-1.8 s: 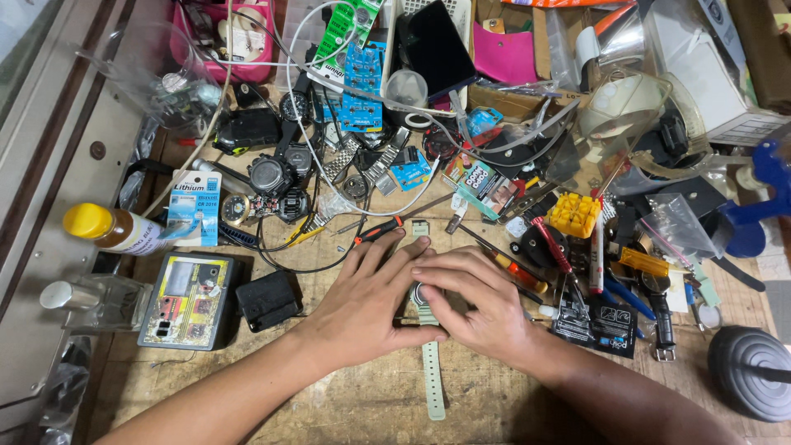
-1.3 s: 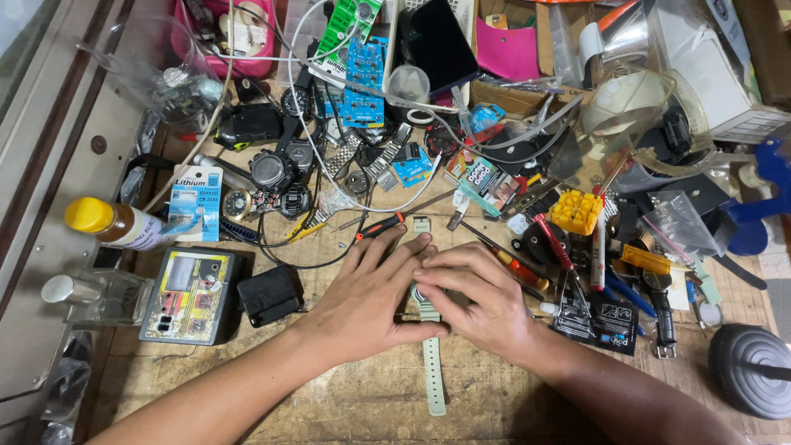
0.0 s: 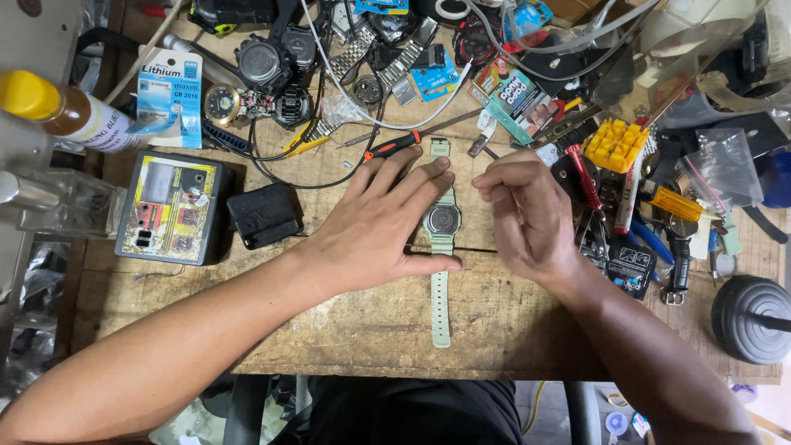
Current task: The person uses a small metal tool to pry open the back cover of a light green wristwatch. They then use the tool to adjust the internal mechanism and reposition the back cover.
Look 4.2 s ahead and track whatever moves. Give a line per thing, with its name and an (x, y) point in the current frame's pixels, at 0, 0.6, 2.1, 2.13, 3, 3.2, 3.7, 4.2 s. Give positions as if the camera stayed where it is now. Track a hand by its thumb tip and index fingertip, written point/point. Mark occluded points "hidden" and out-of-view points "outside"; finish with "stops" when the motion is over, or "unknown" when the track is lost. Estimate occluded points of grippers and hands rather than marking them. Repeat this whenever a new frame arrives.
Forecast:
light green wristwatch: (441, 225) (440, 225) (440, 226) (440, 225) (440, 226) (440, 225) (438, 227) (428, 238)
round metal watch back cover: (442, 220) (442, 220) (442, 220) (442, 220) (442, 220) (442, 220) (442, 220) (424, 230)
small thin metal screwdriver: (519, 213) hidden (489, 240) (490, 240) hidden hidden (468, 229) (461, 232)
left hand: (457, 270)/(447, 178) (456, 271)/(447, 182) (455, 271)/(445, 182) (454, 270)/(446, 181) (451, 268)/(449, 182) (452, 268)/(448, 182) (455, 269)/(445, 182) (449, 288)/(447, 140)
right hand: (504, 186)/(488, 177) (458, 209)/(457, 202) (453, 241)/(458, 230) (454, 242)/(458, 231) (457, 240)/(467, 240) (451, 241)/(460, 235) (446, 225)/(443, 222) (426, 225)/(427, 220)

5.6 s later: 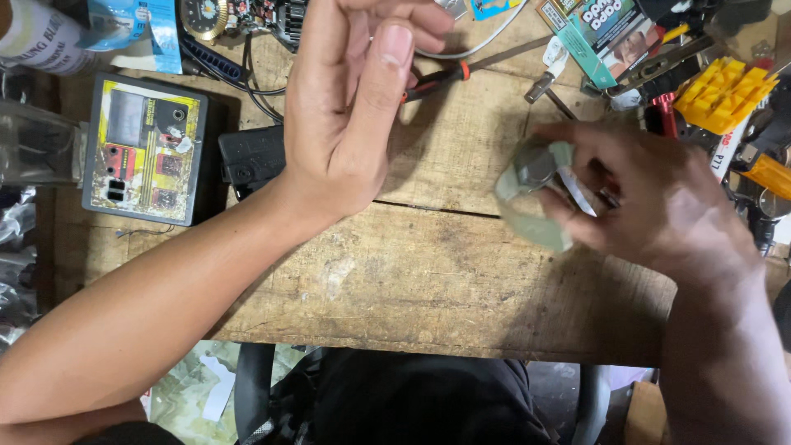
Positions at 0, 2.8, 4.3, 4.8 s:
light green wristwatch: (534, 192) hidden (497, 192) (495, 190)
round metal watch back cover: (534, 167) hidden (504, 178) (504, 178)
left hand: (397, 46)/(420, 22) (389, 77)/(411, 50) (508, 259)/(496, 187) (504, 257)/(471, 199)

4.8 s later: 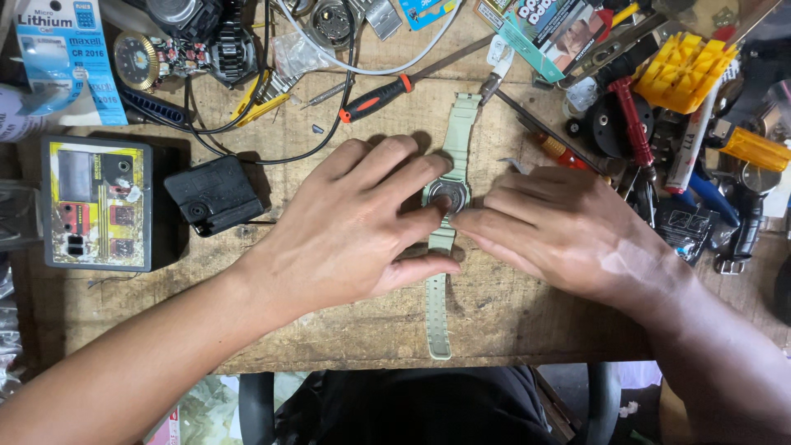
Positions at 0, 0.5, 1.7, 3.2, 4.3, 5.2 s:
light green wristwatch: (446, 204) (447, 198) (451, 206) (438, 188) stops
round metal watch back cover: (447, 195) (447, 195) (452, 201) (433, 183) stops
small thin metal screwdriver: hidden hidden (484, 209) (488, 173) (487, 180) (473, 192)
left hand: (462, 271)/(423, 216) (459, 273)/(421, 218) (473, 263)/(438, 223) (459, 252)/(428, 196) (462, 252)/(424, 196) (462, 251)/(430, 193)
right hand: (468, 233)/(462, 217) (468, 219)/(474, 221) (456, 228)/(468, 203) (472, 187)/(482, 165) (479, 195)/(502, 170) (470, 200)/(483, 176)

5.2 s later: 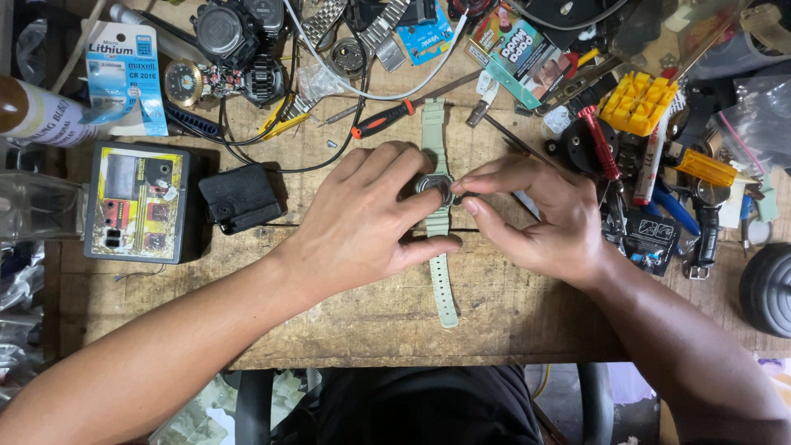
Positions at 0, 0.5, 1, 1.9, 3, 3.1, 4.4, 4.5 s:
small thin metal screwdriver: (467, 195) (464, 199) (460, 202) (466, 203) (463, 208) (463, 207) (507, 169) (508, 169)
right hand: (465, 203)/(476, 182) (468, 207)/(454, 204) (468, 201)/(450, 183) (448, 219)/(457, 204) (451, 218)/(456, 208) (452, 213)/(456, 205) (475, 169)/(480, 158) (474, 169)/(479, 157)

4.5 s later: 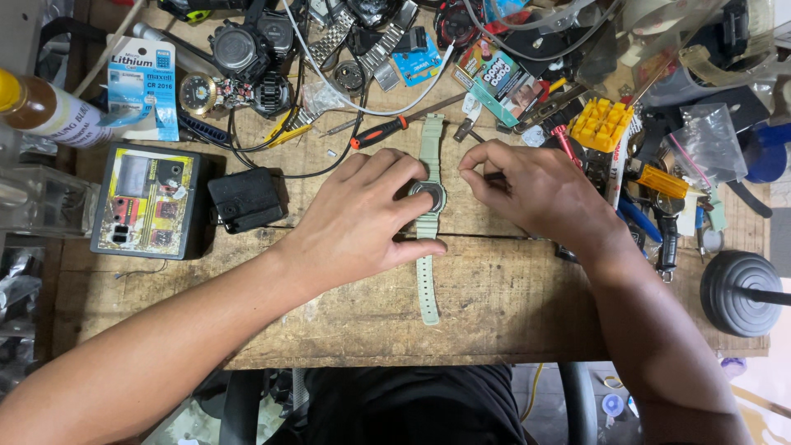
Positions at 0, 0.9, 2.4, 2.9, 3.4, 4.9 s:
round metal watch back cover: (430, 197) (436, 202) (513, 146) stops
small thin metal screwdriver: (493, 178) hidden hidden hidden (502, 183) (534, 170)
left hand: (443, 255)/(415, 209) (434, 256)/(424, 214) (432, 256)/(429, 208) (440, 252)/(442, 181) (439, 256)/(428, 189) (448, 255)/(427, 160)
right hand: (463, 178)/(468, 167) (431, 190)/(431, 183) (467, 173)/(473, 167) (469, 177)/(468, 171) (465, 184)/(470, 176) (519, 162)/(528, 172)

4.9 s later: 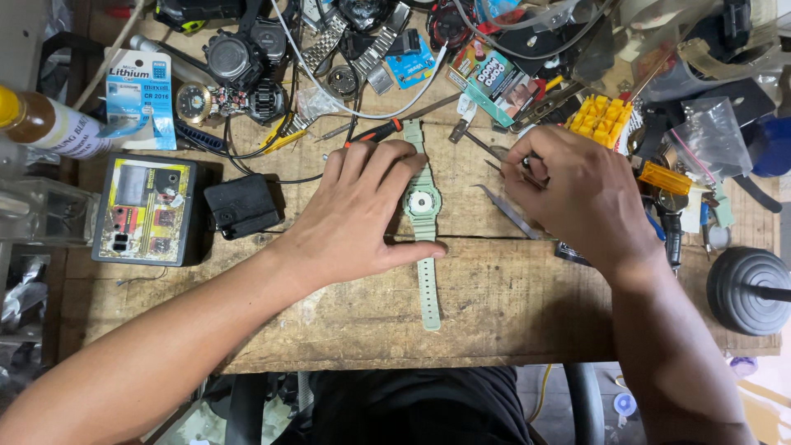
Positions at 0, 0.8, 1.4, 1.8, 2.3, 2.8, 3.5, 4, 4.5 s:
small thin metal screwdriver: (529, 171) (542, 120) (499, 173) (476, 190) (474, 190) (470, 198) (461, 195) stops
left hand: (444, 258)/(421, 163) (443, 258)/(427, 174) (443, 258)/(408, 189) (442, 259)/(413, 188) stops
right hand: (513, 163)/(523, 172) (539, 119)/(557, 105) (483, 177)/(492, 157) (460, 199)/(464, 179) (452, 200)/(460, 182) (450, 203)/(448, 192) (449, 200)/(440, 185) (445, 201)/(439, 181) (448, 198)/(441, 178)

